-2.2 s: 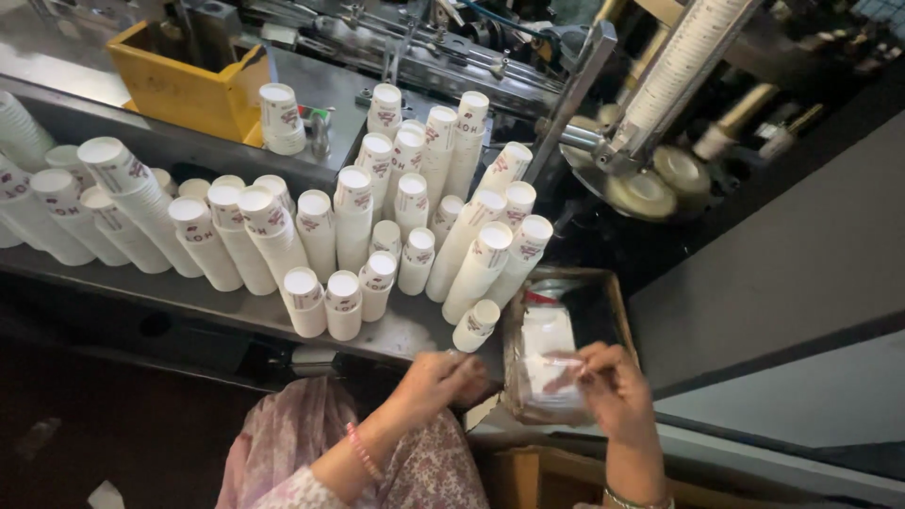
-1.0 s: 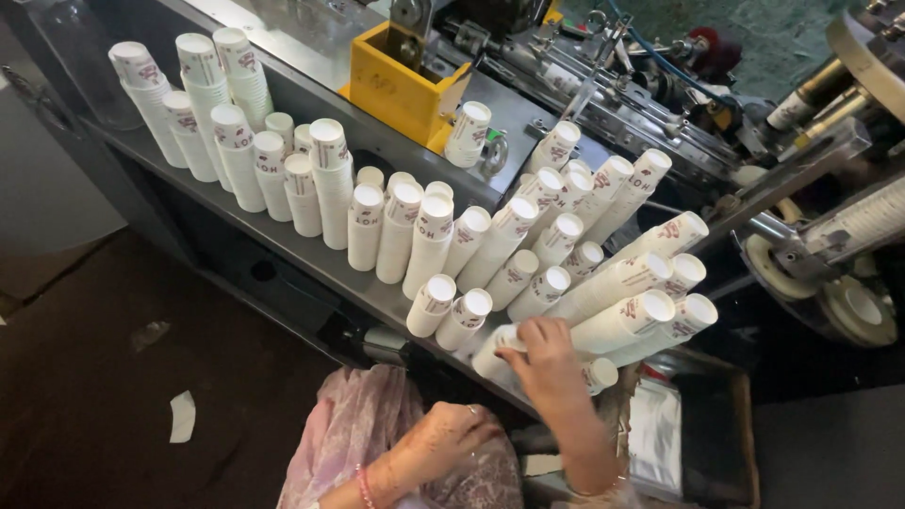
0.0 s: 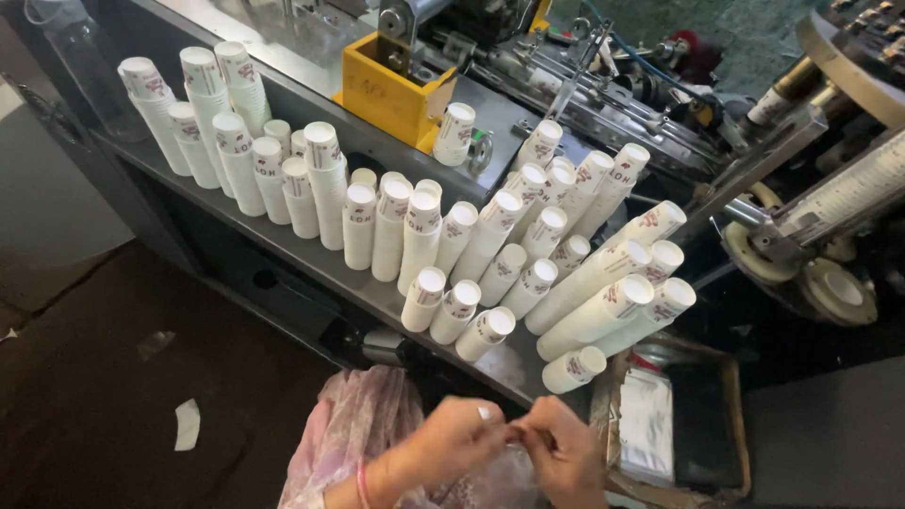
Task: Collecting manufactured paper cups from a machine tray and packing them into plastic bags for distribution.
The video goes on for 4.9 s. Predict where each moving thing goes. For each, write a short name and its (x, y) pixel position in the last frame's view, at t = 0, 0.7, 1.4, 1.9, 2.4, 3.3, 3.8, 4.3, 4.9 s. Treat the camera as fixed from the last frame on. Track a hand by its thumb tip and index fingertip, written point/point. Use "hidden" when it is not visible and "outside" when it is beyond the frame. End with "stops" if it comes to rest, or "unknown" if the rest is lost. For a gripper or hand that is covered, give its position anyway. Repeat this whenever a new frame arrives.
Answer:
clear plastic bag: (506, 467) (460, 438) (493, 484) hidden hidden hidden hidden hidden hidden
short stack of paper cups: (485, 334) (456, 428) (503, 479) hidden hidden hidden hidden hidden hidden
short stack of paper cups: (502, 273) (502, 273) (502, 273) (502, 273) (487, 286) (499, 343) stops
clear plastic bag: hidden hidden hidden hidden hidden hidden (640, 431) (610, 481) (526, 463)
left hand: (507, 439)/(488, 447) (448, 382)/(450, 382) (540, 472)/(533, 454) (410, 319)/(403, 308) (425, 330)/(421, 303) (440, 375)/(442, 360) (577, 415)/(564, 408) (601, 444)/(600, 440) (526, 437)/(512, 452)
right hand: (508, 429)/(513, 429) (490, 370)/(500, 355) (534, 497)/(537, 470) (586, 402)/(590, 395) (503, 287)/(513, 275) (614, 427)/(615, 418) (674, 444)/(666, 431) (624, 469)/(610, 466) (535, 444)/(545, 447)

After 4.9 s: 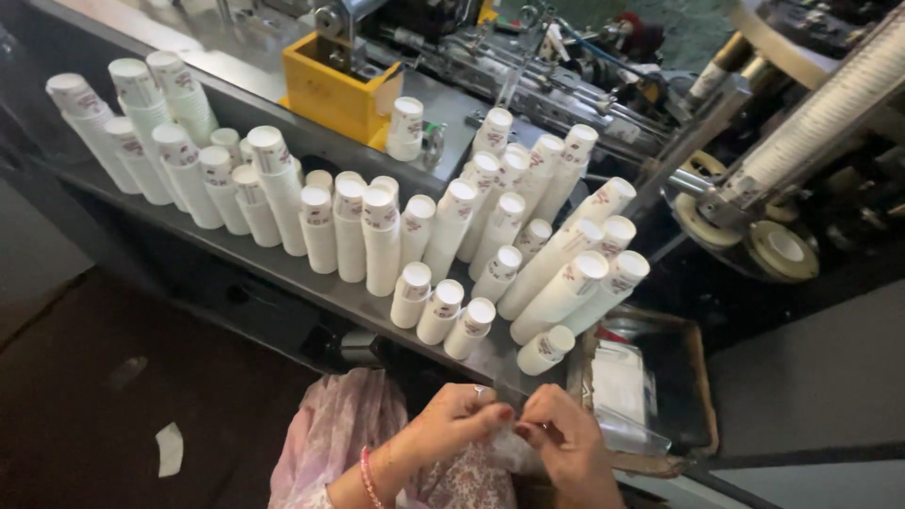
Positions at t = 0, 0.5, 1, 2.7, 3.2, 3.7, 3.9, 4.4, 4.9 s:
short stack of paper cups: (470, 328) (470, 328) (477, 420) hidden hidden hidden hidden hidden hidden
clear plastic bag: (509, 445) (528, 367) (476, 434) hidden hidden hidden hidden hidden hidden
long stack of paper cups: hidden hidden hidden outside (536, 305) (531, 322) (508, 335) (513, 322) (507, 318)
left hand: (507, 420)/(495, 437) (461, 338)/(468, 339) (460, 373)/(462, 368) unknown
right hand: (516, 426)/(526, 428) (506, 321)/(504, 320) (491, 364)/(489, 358) outside (619, 376)/(643, 331) (571, 330)/(578, 290) (516, 349)/(518, 306) (493, 342)/(500, 309) (494, 340)/(501, 316)

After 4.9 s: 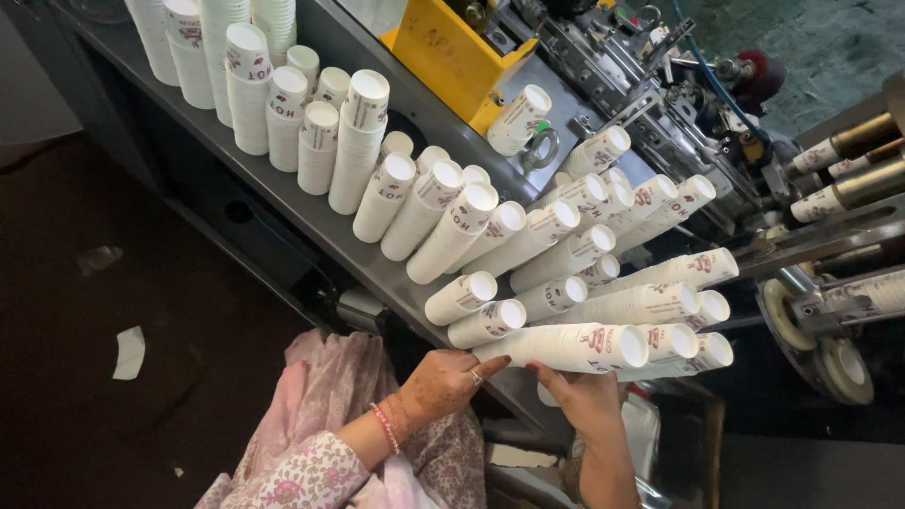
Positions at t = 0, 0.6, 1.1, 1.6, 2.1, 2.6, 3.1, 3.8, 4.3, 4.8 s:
long stack of paper cups: (559, 349) (635, 378) (515, 350) (518, 349) (532, 346) hidden hidden hidden hidden hidden
tall stack of paper cups: (662, 342) (662, 342) (662, 342) (662, 342) (662, 342) (629, 352) (582, 366) (552, 346) (559, 341) (637, 370)
left hand: (481, 374)/(506, 354) (478, 373)/(494, 357) (456, 375)/(471, 347) (473, 382)/(497, 359) (485, 380)/(506, 363) (501, 368)/(503, 365) (518, 399)/(515, 357) (472, 371)/(468, 367) (500, 358)/(488, 371) (488, 366)/(476, 373)
right hand: (534, 366)/(547, 341) (560, 378)/(580, 352) (485, 371)/(506, 359) (528, 373)/(546, 345) (538, 360)/(564, 335) (658, 346)/(700, 325) (625, 389)/(632, 344) (532, 368)/(549, 347) (526, 364)/(545, 341) (567, 376)/(580, 359)

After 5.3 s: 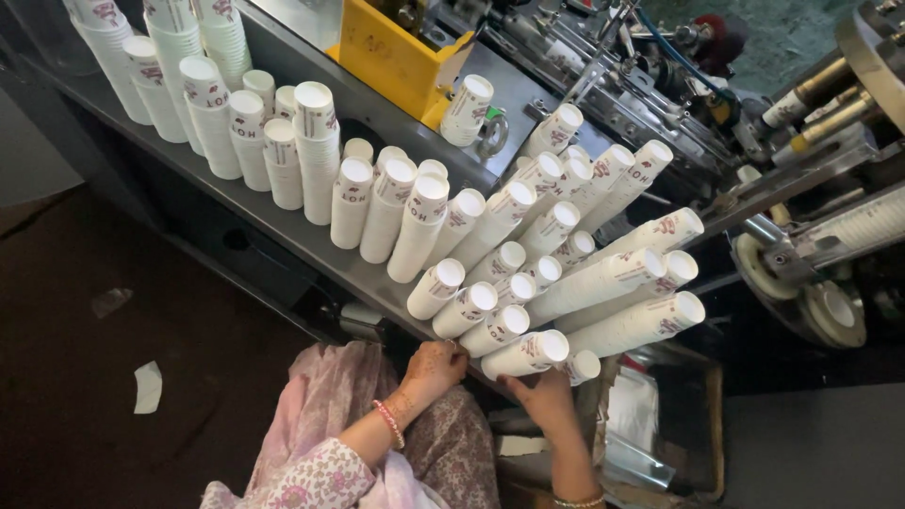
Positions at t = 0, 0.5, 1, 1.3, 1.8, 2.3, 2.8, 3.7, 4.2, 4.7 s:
tall stack of paper cups: (526, 355) (531, 355) (586, 352) (590, 365) hidden hidden hidden hidden hidden hidden
tall stack of paper cups: (636, 325) (636, 325) (636, 325) (636, 325) (636, 325) (641, 324) (658, 348) (606, 344) (640, 335) (618, 387)
short stack of paper cups: (581, 368) (581, 368) (581, 368) (581, 368) (527, 356) (522, 350) (522, 350) (526, 353) (571, 339) (571, 339)
left hand: (463, 358)/(466, 356) (509, 367)/(499, 382) (516, 370)/(506, 386) (521, 386)/(509, 382) (484, 382)/(479, 382) (485, 386)/(477, 387) (490, 384)/(484, 382) (517, 364)/(510, 388) (541, 385)/(523, 384) (552, 409)/(548, 382)
right hand: (504, 381)/(519, 360) (534, 375)/(547, 334) (562, 374)/(580, 339) (580, 379)/(603, 353) (532, 371)/(548, 343) (621, 328)/(659, 316) (599, 360)/(618, 333) (566, 366)/(583, 343) (612, 346)/(632, 331) (585, 410)/(601, 362)

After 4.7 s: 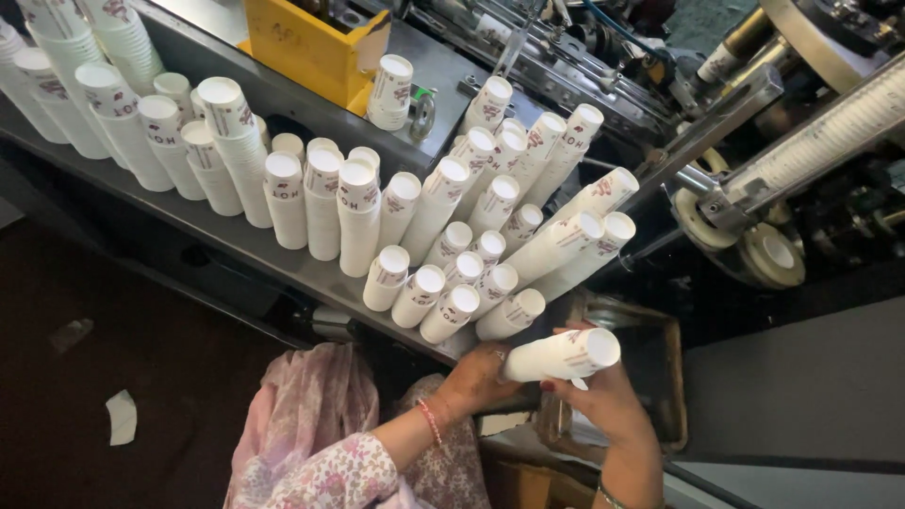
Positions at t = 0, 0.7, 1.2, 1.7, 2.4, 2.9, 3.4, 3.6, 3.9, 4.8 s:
tall stack of paper cups: (560, 356) (497, 332) (491, 329) (527, 361) (555, 346) stops
clear plastic bag: hidden hidden hidden hidden (589, 363) (571, 420) (495, 432) (477, 449) (528, 463) (473, 487)
left hand: (518, 387)/(512, 361) (465, 353)/(457, 360) (478, 354)/(476, 372) (485, 379)/(468, 382) (512, 391)/(499, 396) (555, 393)/(549, 373) (449, 361)/(454, 373) (475, 393)/(475, 399) (479, 410)/(483, 398) (498, 462)/(484, 452)
right hand: (542, 384)/(556, 334) (497, 357)/(507, 320) (493, 352)/(505, 313) (521, 379)/(542, 355) (579, 390)/(578, 378) (585, 394)/(583, 387) (539, 413)/(527, 411) (527, 425)/(517, 421) (488, 420)/(482, 412) (486, 393)/(489, 398)

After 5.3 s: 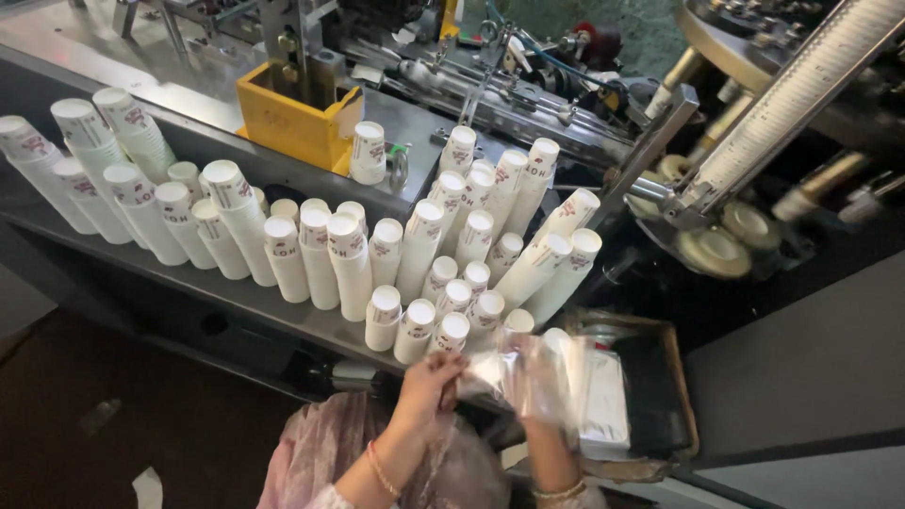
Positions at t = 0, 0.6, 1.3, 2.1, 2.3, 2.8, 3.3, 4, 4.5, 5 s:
short stack of paper cups: (515, 327) (515, 327) (515, 327) (515, 327) (515, 327) (515, 327) (515, 327) (515, 327) (474, 447) (481, 481)
short stack of paper cups: (563, 375) (481, 476) hidden hidden hidden hidden hidden hidden hidden hidden
clear plastic bag: (523, 376) (480, 461) hidden hidden hidden hidden hidden hidden hidden hidden
clear plastic bag: hidden hidden (397, 444) (435, 425) (439, 454) (481, 451) (561, 464) (543, 372) (474, 459) (482, 494)
left hand: (461, 363)/(465, 362) (479, 380)/(485, 373) (448, 368)/(447, 364) (454, 348)/(450, 341) (463, 368)/(463, 358) (469, 405)/(470, 405) (465, 421)/(471, 425) (468, 362)/(475, 360) (454, 392)/(454, 386) (510, 471)/(506, 453)
right hand: (525, 352)/(527, 333) (493, 411)/(492, 407) (651, 508)/(645, 495) (496, 370)/(509, 353) (448, 434)/(456, 402) (520, 454)/(507, 463) (519, 417)/(505, 420) (521, 344)/(517, 344) (490, 385)/(486, 377) (538, 436)/(542, 435)

